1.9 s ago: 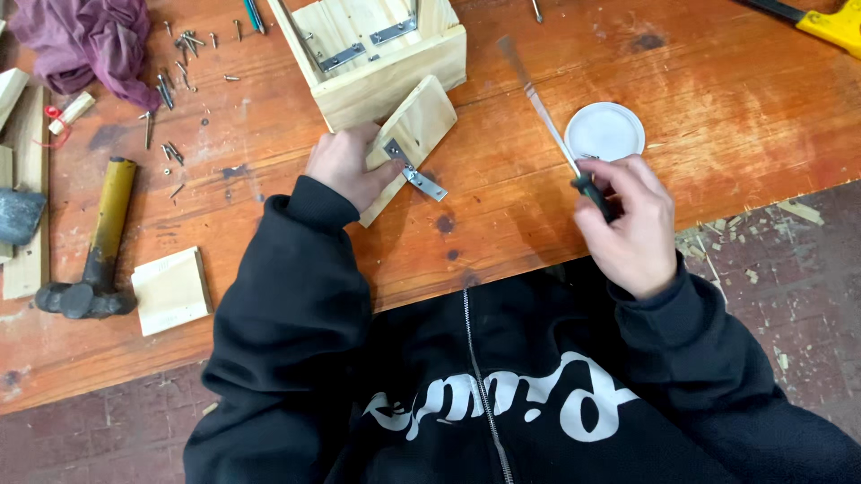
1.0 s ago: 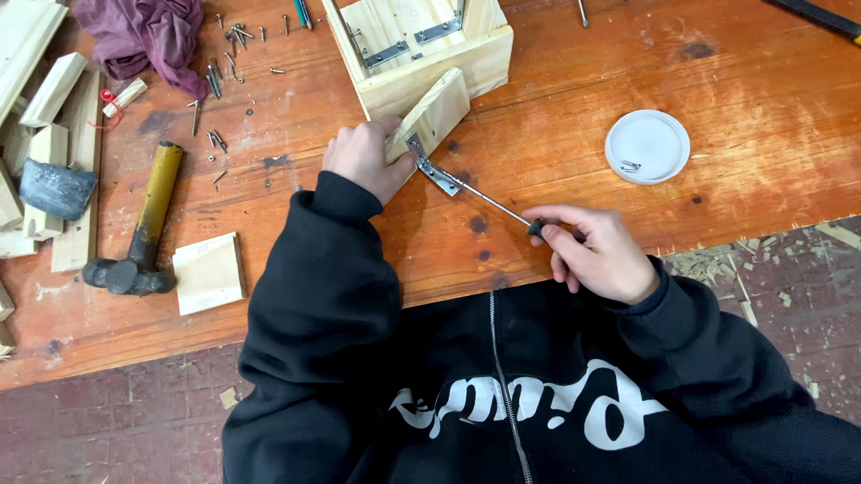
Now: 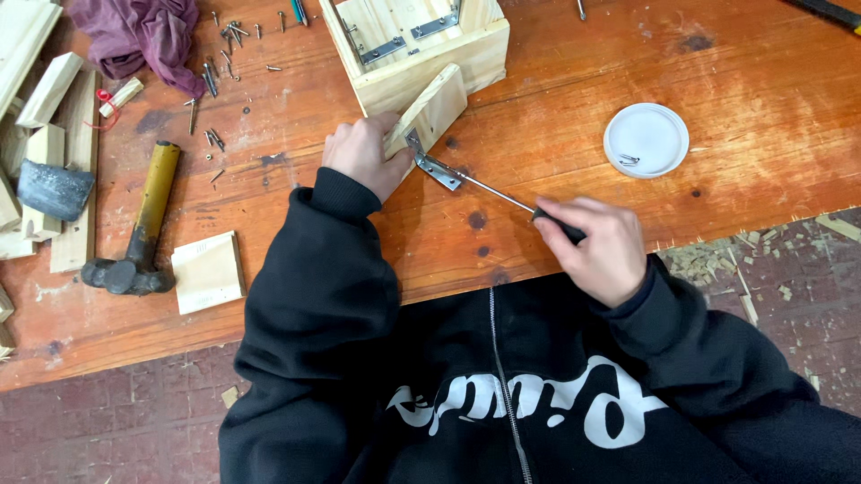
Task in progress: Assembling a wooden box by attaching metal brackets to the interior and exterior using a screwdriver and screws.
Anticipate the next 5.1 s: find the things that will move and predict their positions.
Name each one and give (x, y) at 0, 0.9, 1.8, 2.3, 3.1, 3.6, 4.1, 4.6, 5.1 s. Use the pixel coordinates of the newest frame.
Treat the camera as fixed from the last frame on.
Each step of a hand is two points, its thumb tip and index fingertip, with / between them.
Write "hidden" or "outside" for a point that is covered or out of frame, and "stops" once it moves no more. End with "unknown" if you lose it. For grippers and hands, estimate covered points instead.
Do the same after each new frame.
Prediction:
screwdriver with black and green handle: (523, 206) (519, 213) (523, 210) (522, 213) (575, 178) (574, 144) stops
rectangular wooden board: (425, 118) (425, 121) (426, 121) (426, 121) (432, 112) (451, 117) (469, 122) (468, 115) (476, 123)
metal L-shaped bracket: (426, 163) (426, 164) (427, 164) (427, 164) (436, 154) (452, 161) (467, 161) (468, 159) (474, 168)
small metal screw: hidden hidden hidden hidden hidden (455, 156) (471, 164) (489, 173) (630, 143)
left hand: (409, 150)/(404, 127) (412, 152)/(406, 124) (411, 153)/(407, 131) (410, 153)/(407, 129) (417, 147)/(413, 122) (433, 155)/(429, 125) (450, 159)/(447, 132) (451, 153)/(444, 130) (454, 162)/(447, 132)
right hand: (539, 218)/(534, 204) (531, 228)/(537, 203) (553, 226)/(546, 210) (540, 229)/(543, 210) (581, 201)/(586, 179) (575, 170)/(583, 148) (465, 170)/(475, 158) (486, 173)/(489, 173) (631, 147)/(637, 147)

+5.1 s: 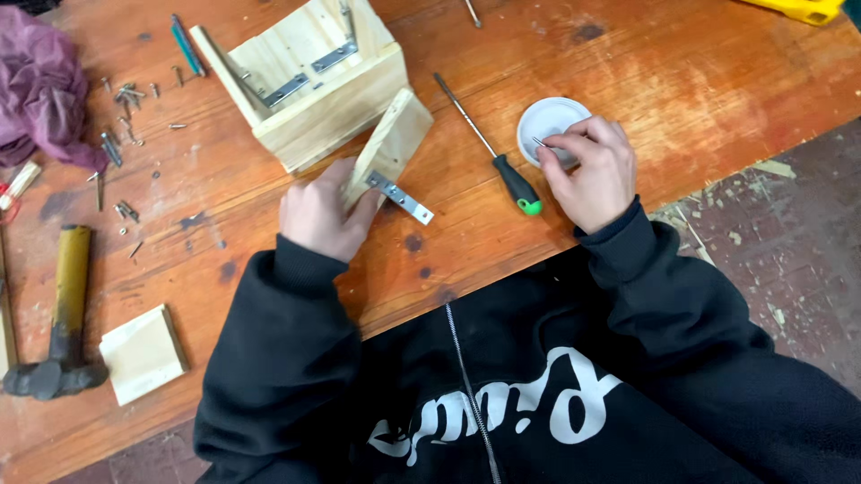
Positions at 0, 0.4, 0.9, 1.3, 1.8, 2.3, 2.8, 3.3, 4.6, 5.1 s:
screwdriver with black and green handle: (490, 148) (490, 148) (503, 141) (495, 172) (467, 229) (464, 234) (468, 220) (469, 223) stops
rectangular wooden board: (387, 151) (388, 149) (382, 149) (358, 145) stops
metal L-shaped bracket: (396, 195) (394, 192) (390, 193) (370, 189) stops
left hand: (374, 194)/(361, 165) (373, 192)/(362, 166) (368, 193)/(354, 165) (350, 189)/(332, 160) stops
right hand: (543, 146)/(548, 146) (531, 149)/(540, 140) (514, 181)/(515, 149) (514, 204)/(501, 174) (493, 239)/(471, 228) (490, 237)/(463, 227) (481, 233)/(474, 211) (489, 227)/(482, 226) (485, 237)/(484, 242) (489, 234)/(490, 256)

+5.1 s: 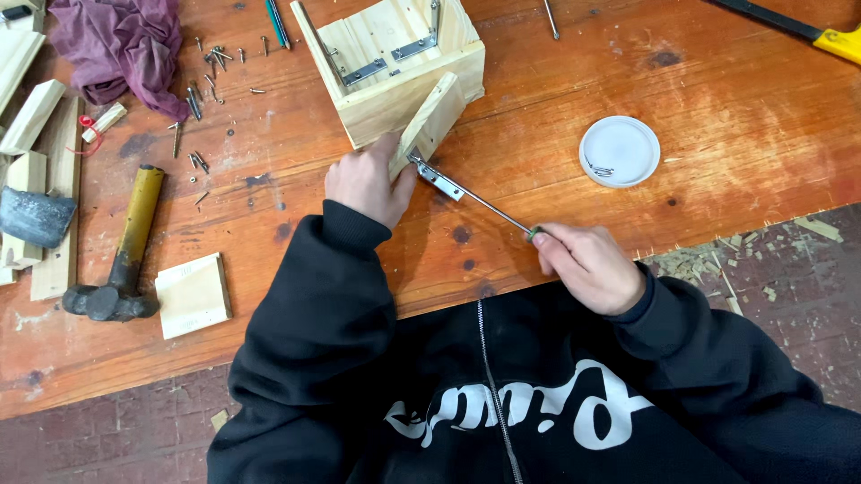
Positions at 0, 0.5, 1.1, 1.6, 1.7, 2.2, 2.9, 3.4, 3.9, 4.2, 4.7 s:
screwdriver with black and green handle: (519, 226) (524, 223) (526, 221) (527, 222) (529, 218) (529, 217) (527, 221) (527, 220) (543, 214) (551, 156) (532, 146)
left hand: (410, 170)/(398, 143) (411, 170)/(402, 145) (416, 173)/(404, 143) (413, 167)/(402, 144) (411, 165)/(400, 152) (409, 164)/(398, 152) (410, 162)/(397, 149) (408, 163)/(395, 147) (412, 163)/(400, 148) (418, 165)/(405, 148) (423, 173)/(414, 153)
right hand: (542, 235)/(538, 257) (544, 229)/(541, 248) (539, 229)/(542, 232) (544, 228)/(542, 229) (539, 230)/(546, 219) (536, 231)/(549, 213) (541, 229)/(544, 221) (542, 225)/(537, 218) (549, 230)/(555, 210) (553, 174)/(565, 166) (532, 157)/(549, 149)

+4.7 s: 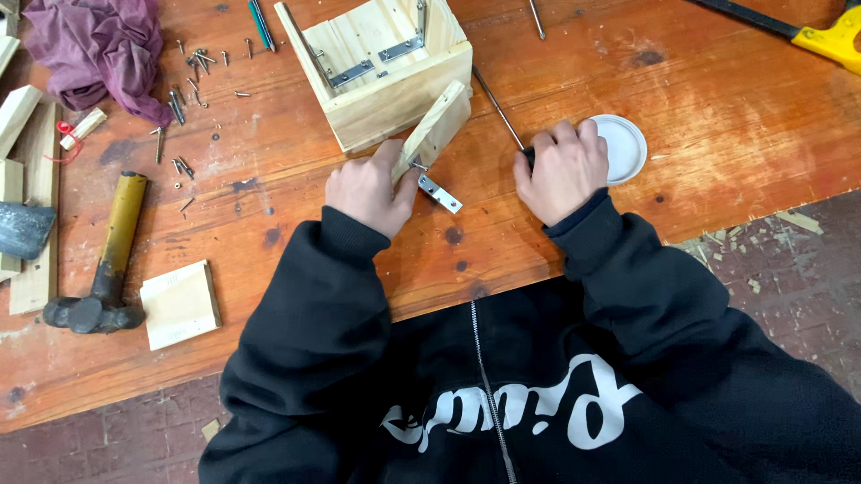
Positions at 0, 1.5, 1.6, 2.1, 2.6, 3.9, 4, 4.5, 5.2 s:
rectangular wooden board: (430, 134) (432, 156) (433, 156) (436, 159) (430, 160) (413, 171) stops
metal L-shaped bracket: (428, 184) (427, 201) (427, 201) (430, 204) (419, 188) (586, 78) (581, 77) (573, 89) (572, 90)
left hand: (413, 176)/(403, 156) (418, 188)/(405, 163) (418, 189)/(407, 164) (415, 195)/(409, 161) (404, 153)/(393, 140) (568, 106)/(571, 99) (552, 108)/(557, 100) (549, 126)/(555, 120) (580, 151)/(580, 140)
right hand: (521, 158)/(537, 150) (594, 155)/(598, 146) (590, 156)/(597, 146) (478, 219)/(478, 214) (425, 189)/(421, 186) (635, 74)/(637, 68) (632, 79)/(631, 67) (623, 99)/(614, 93) (608, 111)/(605, 104)

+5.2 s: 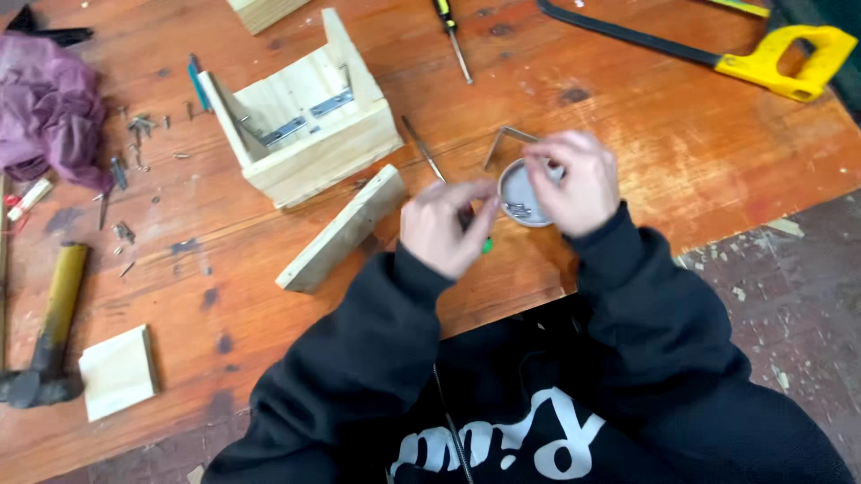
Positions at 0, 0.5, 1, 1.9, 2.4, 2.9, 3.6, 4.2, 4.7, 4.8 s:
rectangular wooden board: (342, 230) (344, 229) (236, 303) (172, 341) (154, 348) (162, 344) stops
partly assembled wooden box: (304, 122) (304, 122) (304, 122) (304, 122) (304, 122) (304, 122) (300, 122) (302, 131) (332, 134) (330, 133)
left hand: (493, 206)/(493, 195) (310, 274)/(294, 253) (202, 374)/(195, 353) (167, 404)/(119, 399) (161, 399)/(118, 397) (254, 321)/(219, 301) (213, 147)/(232, 143) (175, 171)/(212, 168) (252, 177)/(266, 174) (265, 186)/(269, 185)
right hand: (528, 159)/(524, 153) (375, 262)/(374, 263) (269, 298)/(269, 247) (186, 310)/(188, 291) (196, 316)/(185, 310) (235, 297)/(227, 293) (357, 58)/(363, 63) (333, 62)/(328, 75) (385, 68)/(372, 81) (385, 56)/(369, 66)

